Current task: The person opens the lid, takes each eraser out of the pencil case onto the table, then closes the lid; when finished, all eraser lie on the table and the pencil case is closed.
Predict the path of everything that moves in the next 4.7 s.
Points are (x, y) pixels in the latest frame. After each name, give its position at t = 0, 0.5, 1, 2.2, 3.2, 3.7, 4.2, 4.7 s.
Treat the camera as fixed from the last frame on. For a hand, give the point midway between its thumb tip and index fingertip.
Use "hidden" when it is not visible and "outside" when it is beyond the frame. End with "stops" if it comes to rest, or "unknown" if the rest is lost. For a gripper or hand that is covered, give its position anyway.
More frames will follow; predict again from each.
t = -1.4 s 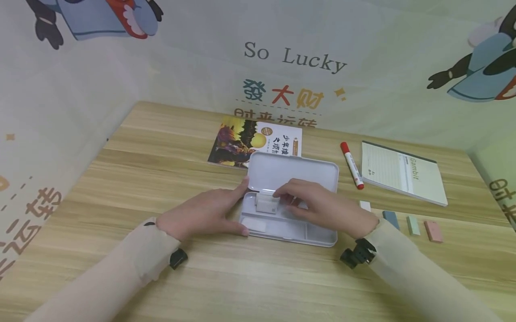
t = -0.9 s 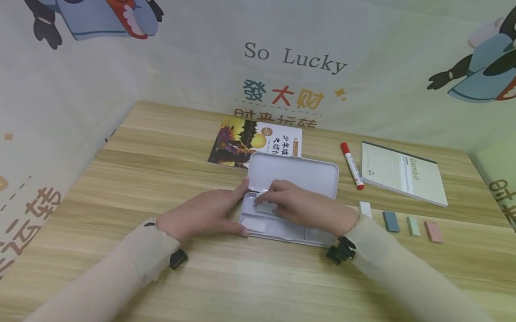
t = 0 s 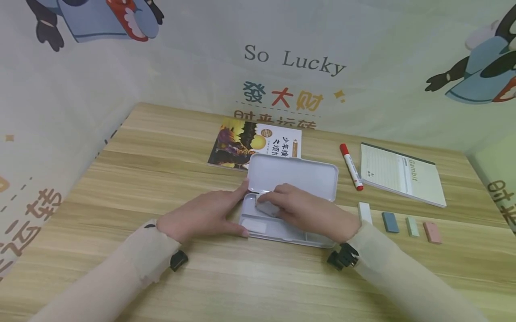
white eraser with small printed mark: (268, 207) (291, 205) (334, 210) (398, 251) stops
right hand: (260, 205) (283, 203) (325, 206) (383, 248) (385, 250) (385, 230) (319, 199) (274, 198)

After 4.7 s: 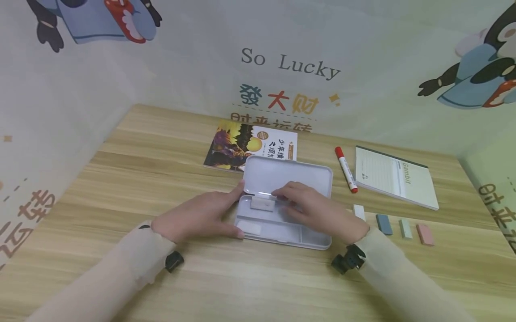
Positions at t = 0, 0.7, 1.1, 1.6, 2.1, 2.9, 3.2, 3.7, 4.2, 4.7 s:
white rectangular eraser: (263, 203) (260, 206) (258, 207) (258, 207) (276, 205) (340, 224) (363, 237) (399, 249) (414, 259) (413, 261)
right hand: (269, 200) (255, 205) (254, 207) (253, 206) (269, 203) (328, 221) (351, 233) (386, 244) (398, 257) (400, 258)

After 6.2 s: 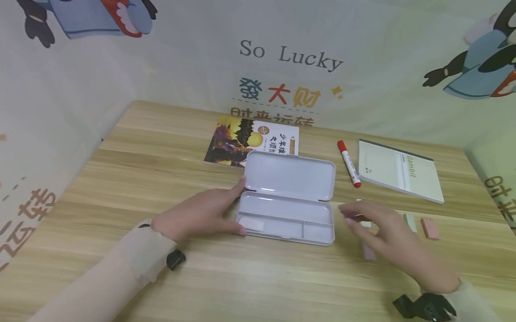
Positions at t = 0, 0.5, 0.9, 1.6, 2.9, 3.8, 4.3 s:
thick plain white eraser: (252, 224) (252, 224) (252, 224) (252, 224) (253, 222) (290, 217) (344, 218)
right hand: (331, 213) (263, 222) (251, 220) (247, 218) (245, 217) (283, 213) (333, 215)

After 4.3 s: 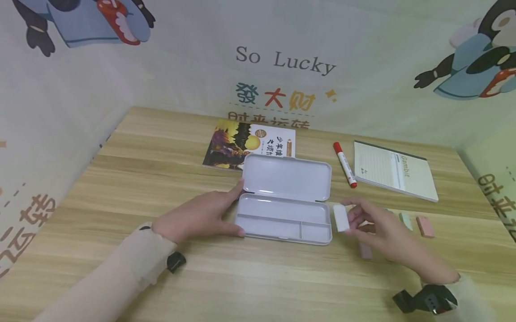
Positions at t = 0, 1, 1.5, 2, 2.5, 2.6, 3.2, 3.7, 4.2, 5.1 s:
thick plain white eraser: (341, 217) (431, 250) stops
white pencil case with hinged lid: (285, 199) (285, 199) (285, 199) (285, 199) (285, 199) (285, 199) (285, 199) (285, 198) (285, 198) (283, 210)
right hand: (330, 215) (413, 247) (414, 250) (414, 250) (420, 230) (413, 218) (326, 168) (317, 165) (317, 166) (310, 192)

